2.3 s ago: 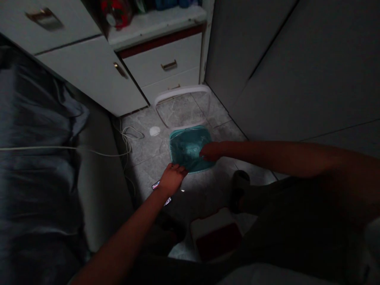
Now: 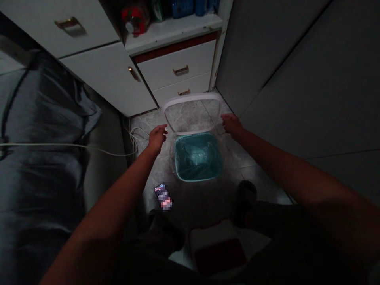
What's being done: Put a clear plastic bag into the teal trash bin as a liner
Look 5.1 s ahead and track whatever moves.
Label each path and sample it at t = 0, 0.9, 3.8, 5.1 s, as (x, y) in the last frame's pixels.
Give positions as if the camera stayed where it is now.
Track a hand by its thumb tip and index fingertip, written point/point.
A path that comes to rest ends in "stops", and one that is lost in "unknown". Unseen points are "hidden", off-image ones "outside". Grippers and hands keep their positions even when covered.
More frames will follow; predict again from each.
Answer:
white bin rim ring: (193, 113) (198, 158) stops
left hand: (165, 127)/(167, 127) (179, 171)/(176, 156) (178, 176)/(175, 153) (179, 176)/(175, 153)

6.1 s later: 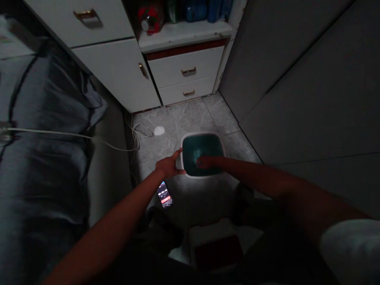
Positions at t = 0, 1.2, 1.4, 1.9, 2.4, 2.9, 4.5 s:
clear plastic bag: (201, 154) (206, 161) (206, 161) (206, 161) (206, 161) (206, 161) (201, 155)
white bin rim ring: (203, 154) (203, 154) (203, 154) (203, 154) (203, 143) (203, 128) (201, 114)
left hand: (185, 173)/(180, 150) (178, 131)/(126, 65) (168, 129)/(141, 91) (173, 160)/(165, 162) (172, 190)/(174, 189) (179, 189)/(182, 171) (170, 156)/(170, 153)
right hand: (198, 166)/(198, 166) (281, 116)/(352, 50) (253, 120)/(276, 82) (217, 167)/(216, 160) unknown

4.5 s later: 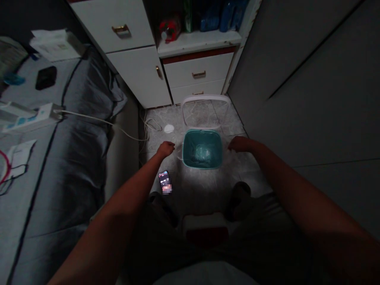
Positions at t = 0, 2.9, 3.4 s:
clear plastic bag: (202, 150) (199, 185) (199, 190)
left hand: (174, 148)/(175, 146) (173, 159)/(175, 162) (176, 155)/(177, 154)

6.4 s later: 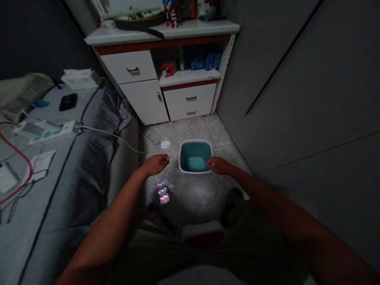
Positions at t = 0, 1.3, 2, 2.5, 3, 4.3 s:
clear plastic bag: (195, 191) (194, 192) (194, 193) (200, 185) (210, 170) (197, 169)
white bin rim ring: (196, 156) (194, 126) stops
left hand: (169, 161)/(167, 165) (167, 174)/(172, 175) (163, 181)/(167, 178) unknown
right hand: (207, 166)/(207, 169) (209, 123)/(204, 116) (223, 182)/(224, 180) unknown

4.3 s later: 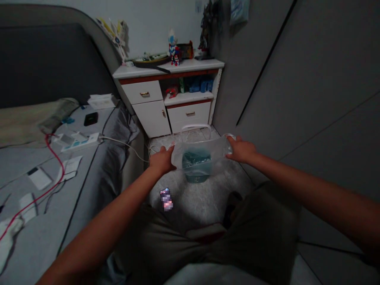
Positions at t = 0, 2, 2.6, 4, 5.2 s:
left hand: (177, 168)/(174, 144) (177, 158)/(180, 155) (178, 158)/(178, 153) (175, 169)/(175, 170) (177, 162)/(174, 163)

